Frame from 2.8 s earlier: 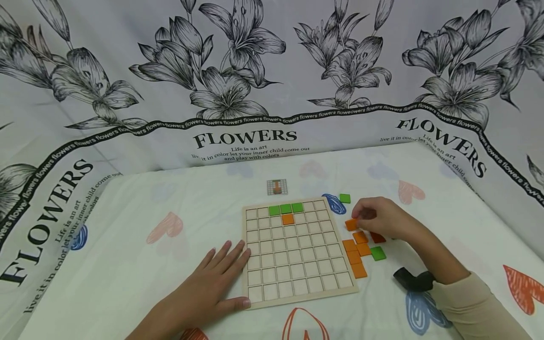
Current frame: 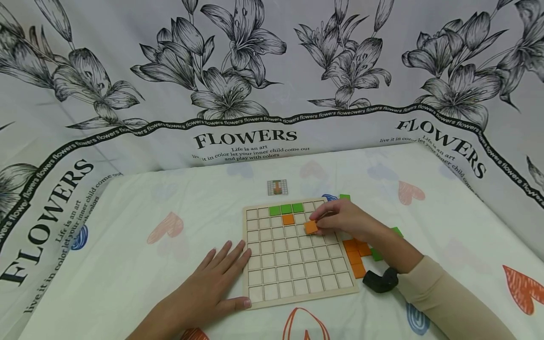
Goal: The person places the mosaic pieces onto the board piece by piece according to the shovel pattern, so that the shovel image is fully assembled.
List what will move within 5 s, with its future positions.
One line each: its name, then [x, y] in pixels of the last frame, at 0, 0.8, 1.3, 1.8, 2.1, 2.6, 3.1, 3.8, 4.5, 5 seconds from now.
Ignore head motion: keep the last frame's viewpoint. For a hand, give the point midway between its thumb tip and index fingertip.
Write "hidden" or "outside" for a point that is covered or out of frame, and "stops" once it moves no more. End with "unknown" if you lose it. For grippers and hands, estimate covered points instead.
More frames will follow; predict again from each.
orange square tile: [311, 228] [293, 230] stops
orange square tile: [360, 239] [360, 239] [360, 239] [360, 239] [360, 239] [360, 239] [360, 239] [357, 237] [350, 229] [353, 230]
right hand: [309, 223] [292, 225] [289, 223] [284, 232] [284, 233] [296, 235] [339, 235] [349, 240] [343, 227] [344, 227]

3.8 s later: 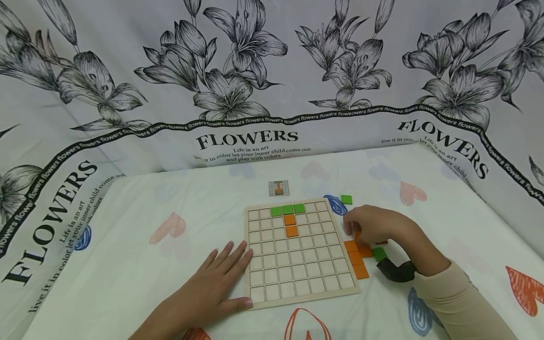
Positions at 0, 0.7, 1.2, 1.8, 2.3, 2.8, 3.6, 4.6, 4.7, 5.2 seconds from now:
orange square tile: [359, 237] [352, 229] [354, 230] [347, 227] [342, 227] [337, 231] [332, 231] [310, 238] [308, 240] [299, 242]
right hand: [351, 241] [344, 228] [346, 228] [341, 223] [337, 222] [333, 226] [327, 226] [308, 235] [306, 236] [299, 235]

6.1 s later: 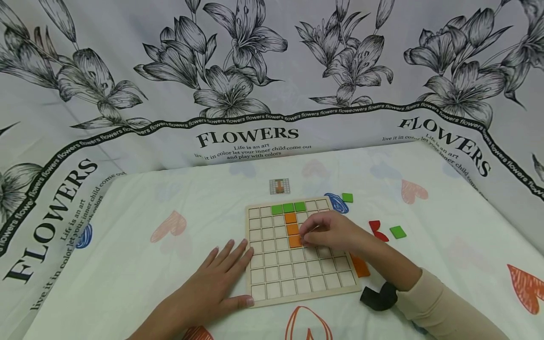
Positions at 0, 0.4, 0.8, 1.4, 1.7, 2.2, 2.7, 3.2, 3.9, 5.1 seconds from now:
orange square tile: [352, 245] [352, 245] [352, 245] [350, 241] [351, 241] [351, 242] [348, 240] [342, 241] [330, 249] [318, 259]
right hand: [298, 239] [347, 248] [348, 259] [349, 255] [348, 249] [347, 246] [343, 240] [335, 240] [325, 248] [313, 258]

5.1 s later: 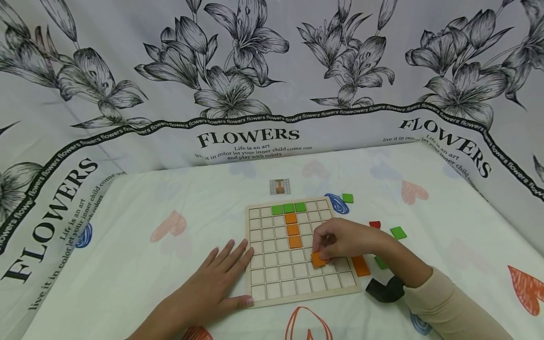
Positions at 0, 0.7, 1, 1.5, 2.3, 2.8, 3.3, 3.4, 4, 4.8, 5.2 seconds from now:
orange square tile: [319, 260] [305, 260] [297, 256] [287, 256] stops
orange square tile: [362, 269] [362, 269] [362, 269] [362, 269] hidden hidden hidden hidden [362, 269] [361, 263] [352, 258]
right hand: [314, 258] [301, 258] [293, 256] [284, 254] [283, 261] [284, 274] [308, 270] [319, 267] [357, 273] [356, 267] [348, 262]

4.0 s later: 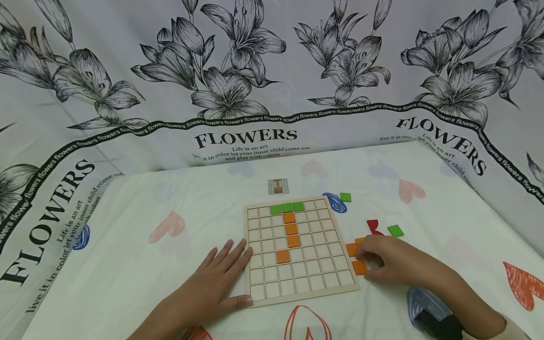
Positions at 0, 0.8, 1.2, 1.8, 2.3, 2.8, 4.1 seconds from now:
orange square tile: [360, 267] [359, 261] [350, 257] [343, 256] [333, 258] [329, 259] [304, 261]
right hand: [355, 272] [354, 266] [346, 261] [339, 261] [329, 262] [325, 264] [301, 266]

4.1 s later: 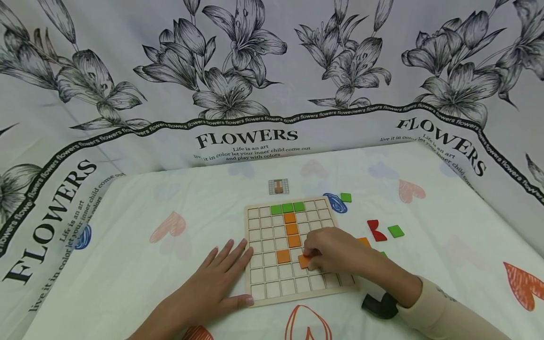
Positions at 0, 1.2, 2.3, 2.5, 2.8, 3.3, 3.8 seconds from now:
orange square tile: [304, 261] [296, 254] stops
orange square tile: [354, 248] [354, 248] [352, 248] [352, 247] [355, 246] [347, 254] [341, 256]
right hand: [301, 266] [297, 263] [349, 253] [350, 252] [352, 252] [341, 259] [336, 262]

